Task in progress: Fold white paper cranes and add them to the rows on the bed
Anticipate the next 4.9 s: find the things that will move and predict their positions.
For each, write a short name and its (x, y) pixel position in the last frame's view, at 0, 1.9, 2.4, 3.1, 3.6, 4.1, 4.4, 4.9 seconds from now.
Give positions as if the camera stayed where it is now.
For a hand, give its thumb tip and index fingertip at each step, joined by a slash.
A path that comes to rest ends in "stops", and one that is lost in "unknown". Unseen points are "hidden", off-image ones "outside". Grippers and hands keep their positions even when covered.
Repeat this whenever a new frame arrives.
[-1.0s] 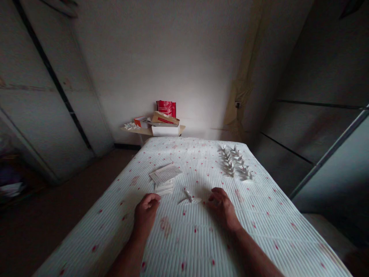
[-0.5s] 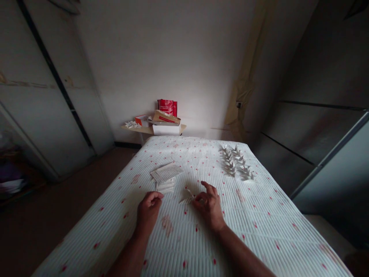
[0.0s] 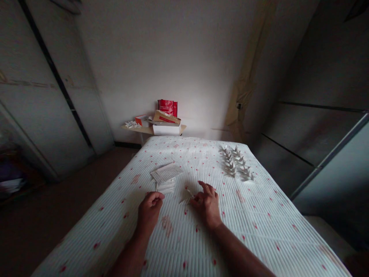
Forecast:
white paper crane: (190, 197) (254, 187) (254, 186) (252, 187) (245, 182) (237, 183) stops
right hand: (194, 200)/(195, 203) (260, 189)/(260, 191) (266, 186)/(268, 191) (259, 189)/(263, 192) (251, 184)/(251, 187) (240, 183)/(241, 184) (260, 182)/(260, 183) (254, 178)/(255, 179)

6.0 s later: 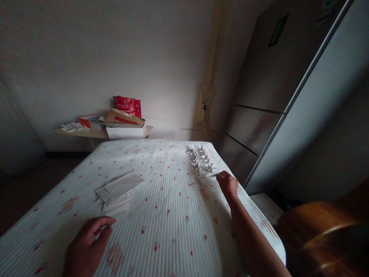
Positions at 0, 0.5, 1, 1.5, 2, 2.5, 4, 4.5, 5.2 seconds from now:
white paper crane: (212, 175) (176, 215) (173, 209) stops
left hand: (108, 226)/(111, 223) (172, 224)/(174, 219) (166, 217)/(172, 219) (167, 216)/(171, 218) (165, 217)/(171, 220) (162, 216)/(169, 217) (167, 208)/(169, 208) (167, 209)/(172, 210) (168, 211)/(169, 214)
right hand: (220, 176)/(219, 177) (181, 209)/(180, 213) (184, 207)/(180, 209) (178, 210)/(175, 210) (178, 208)/(176, 210) (178, 211)/(176, 215) stops

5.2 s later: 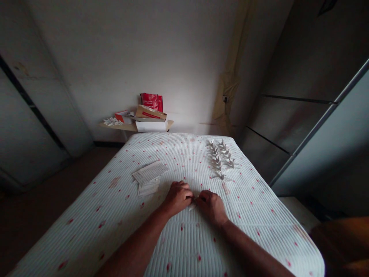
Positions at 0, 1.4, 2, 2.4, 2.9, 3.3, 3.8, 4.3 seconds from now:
white paper crane: (194, 199) (192, 195) (191, 196) (191, 197) (209, 184) (235, 172) stops
left hand: (190, 198)/(191, 201) (179, 197)/(188, 188) (187, 203)/(187, 203) (181, 201)/(183, 202) (176, 203)/(177, 205) stops
right hand: (200, 198)/(200, 203) (201, 200)/(199, 202) (199, 199)/(198, 198) (198, 198)/(197, 197) (215, 183)/(213, 187) (241, 170)/(241, 174) stops

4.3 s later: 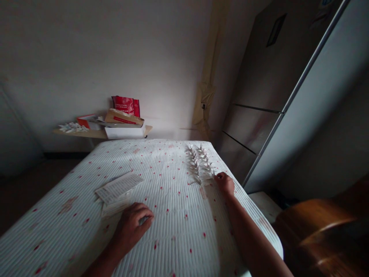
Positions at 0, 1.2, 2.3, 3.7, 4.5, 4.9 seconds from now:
left hand: (151, 217)/(152, 220) (151, 217)/(152, 221) (151, 217)/(152, 221) (121, 196)/(121, 191) (118, 194)/(117, 195) (112, 199)/(110, 201)
right hand: (216, 176)/(217, 177) (213, 176)/(214, 178) (226, 173)/(224, 173) (143, 228)/(147, 225) (146, 227)/(148, 225) (147, 226)/(148, 227)

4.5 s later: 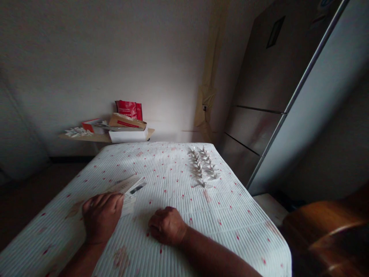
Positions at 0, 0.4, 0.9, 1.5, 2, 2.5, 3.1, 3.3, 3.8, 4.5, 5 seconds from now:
square printed paper sheet: (126, 189) (128, 193) (146, 201) (153, 207) (153, 208) (151, 207) (152, 208) (151, 210) (156, 214) (155, 212) (154, 211)
stack of printed paper sheets: (130, 195) (130, 195) (130, 195) (130, 195) (130, 195) (130, 195) (130, 195) (130, 195) (130, 195) (120, 185) (115, 178)
left hand: (124, 197)/(122, 198) (118, 203)/(116, 204) (134, 205)/(138, 205) (144, 205)/(147, 203) (142, 206)/(146, 200) (140, 205)/(140, 196) (137, 204)/(138, 195) (136, 203)/(137, 195) (141, 208)/(148, 201) (129, 199)/(133, 188) (125, 196)/(132, 188)
right hand: (151, 230)/(153, 229) (153, 229)/(154, 230) (177, 190)/(173, 191) (168, 198)/(170, 196) (167, 200)/(169, 198) (168, 200)/(169, 197) (168, 200)/(169, 197) (169, 203)/(167, 198) (174, 210)/(169, 212) (174, 209)/(169, 211) (172, 207)/(167, 210)

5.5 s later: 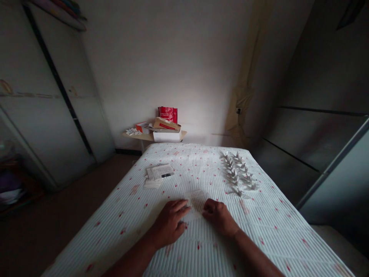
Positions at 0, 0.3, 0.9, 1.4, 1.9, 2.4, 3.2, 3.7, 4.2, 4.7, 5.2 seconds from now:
square printed paper sheet: (195, 206) (193, 205) (191, 207) (193, 202) (193, 200) (192, 199) stops
left hand: (181, 224)/(193, 209) (184, 216)/(191, 215) (178, 221)/(192, 211) (185, 217)/(190, 215) (182, 201)/(186, 199) (180, 204)/(186, 195) (180, 203)/(186, 195) (182, 201)/(186, 194) (182, 200)/(188, 197) (184, 201)/(189, 202) (184, 202)/(189, 202)
right hand: (207, 212)/(205, 212) (210, 215)/(204, 207) (200, 215)/(197, 218) (204, 216)/(197, 211) (203, 200)/(203, 204) (202, 197)/(201, 197) (202, 195)/(202, 197) (202, 195)/(202, 196) (203, 195)/(204, 194) (198, 197)/(201, 187) (192, 200)/(198, 188)

